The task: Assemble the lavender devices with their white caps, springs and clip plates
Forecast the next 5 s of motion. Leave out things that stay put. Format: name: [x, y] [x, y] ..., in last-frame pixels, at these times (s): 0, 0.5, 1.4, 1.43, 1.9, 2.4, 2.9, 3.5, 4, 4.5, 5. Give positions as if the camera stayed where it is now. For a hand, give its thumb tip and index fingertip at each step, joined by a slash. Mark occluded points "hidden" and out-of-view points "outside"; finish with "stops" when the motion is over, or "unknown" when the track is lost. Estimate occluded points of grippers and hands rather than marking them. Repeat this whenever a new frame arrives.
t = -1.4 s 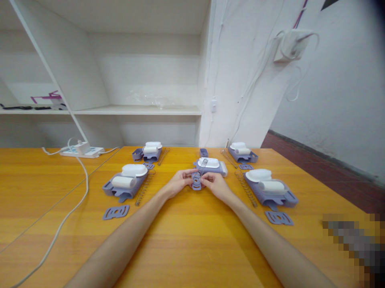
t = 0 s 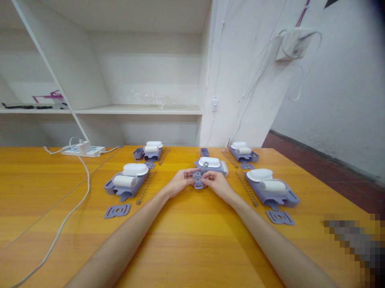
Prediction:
metal coil spring: [204, 167] [202, 167] [196, 163] [197, 161] [199, 166] [198, 170] [201, 169] [203, 163] [202, 162] [207, 162] [195, 158]
left hand: [199, 182]/[201, 169] [199, 180]/[201, 170] [199, 178]/[200, 169] [199, 178]/[200, 169] [199, 181]/[201, 170] [199, 181]/[202, 171] [197, 181]/[200, 169] [197, 180]/[200, 169] [198, 179]/[200, 169] [195, 172]/[196, 165] [196, 173]/[197, 169]
right hand: [201, 180]/[203, 180] [201, 179]/[203, 179] [201, 179]/[202, 180] [200, 179]/[202, 181] [200, 178]/[202, 181] [202, 179]/[202, 182] [201, 179]/[202, 177] [203, 178]/[204, 172] [203, 178]/[203, 172] stops

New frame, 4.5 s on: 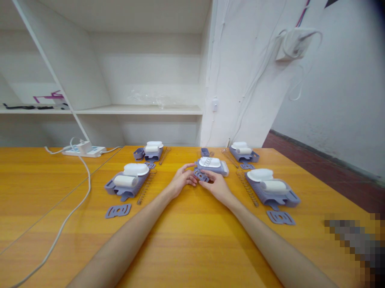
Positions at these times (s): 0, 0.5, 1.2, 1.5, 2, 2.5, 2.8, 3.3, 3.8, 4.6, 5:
lavender slotted clip plate: [202, 176] [201, 174] [201, 175] [195, 177] [198, 184] [207, 183] [216, 182] [220, 180] [227, 176] [235, 166] [237, 169]
metal coil spring: [208, 162] [196, 158] [198, 160] [206, 164] [211, 168] [216, 170] [221, 168] [222, 167] [218, 171] stops
left hand: [196, 172]/[196, 165] [197, 173]/[198, 169] [197, 172]/[197, 171] [192, 170]/[193, 170] [195, 175]/[196, 176] [191, 157]/[190, 162] [201, 149]/[201, 153] [203, 151]/[198, 160] [199, 156]/[198, 151] [186, 159]/[186, 154] [180, 157]/[181, 155]
right hand: [200, 181]/[199, 171] [201, 178]/[201, 172] [200, 179]/[199, 173] [209, 174]/[214, 159] [215, 173]/[219, 159] [213, 170]/[213, 165] [213, 171]/[212, 165] [212, 171]/[211, 166] [212, 170]/[209, 170] [209, 168]/[204, 172] [211, 168]/[207, 174]

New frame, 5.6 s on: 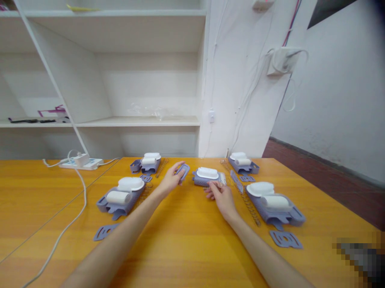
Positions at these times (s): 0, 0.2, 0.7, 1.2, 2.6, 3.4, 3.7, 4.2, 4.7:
lavender slotted clip plate: [237, 182] [240, 184] [239, 197] [242, 198] [235, 195] [192, 170] [193, 176] [189, 177] [185, 176]
metal coil spring: [221, 185] [222, 187] [219, 192] [221, 192] [217, 191] [180, 171] [181, 175] stops
lavender end cap: [183, 172] [188, 184] [190, 185] [194, 188] [195, 189] [164, 174] [167, 175] stops
lavender device body with white cap: [208, 176] [208, 176] [208, 176] [208, 176] [208, 176] [208, 176] [207, 178] [202, 182] [201, 182]
left hand: [187, 169]/[185, 162] [195, 181]/[191, 173] [188, 182]/[194, 184] [194, 185]/[198, 185] [194, 187]/[197, 183] [163, 172]/[165, 173] [167, 172]/[167, 173] [166, 172]/[169, 177] [167, 170]/[171, 176]
right hand: [210, 182]/[208, 185] [210, 182]/[209, 187] [204, 187]/[203, 185] [206, 186]/[205, 188] [201, 189]/[202, 183] [214, 188]/[219, 174] [215, 188]/[218, 174] [207, 193]/[213, 175] [206, 193]/[209, 177]

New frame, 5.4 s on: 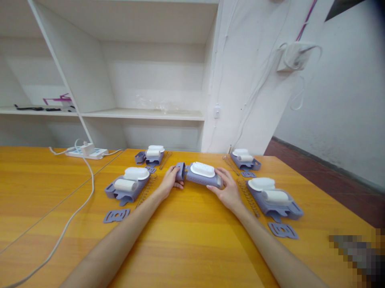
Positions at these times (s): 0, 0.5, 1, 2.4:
lavender end cap: [180, 171] [181, 172] hidden [202, 192]
right hand: [210, 185]/[213, 170] [208, 188]/[210, 172] [208, 189]/[209, 173] [209, 185]/[206, 179]

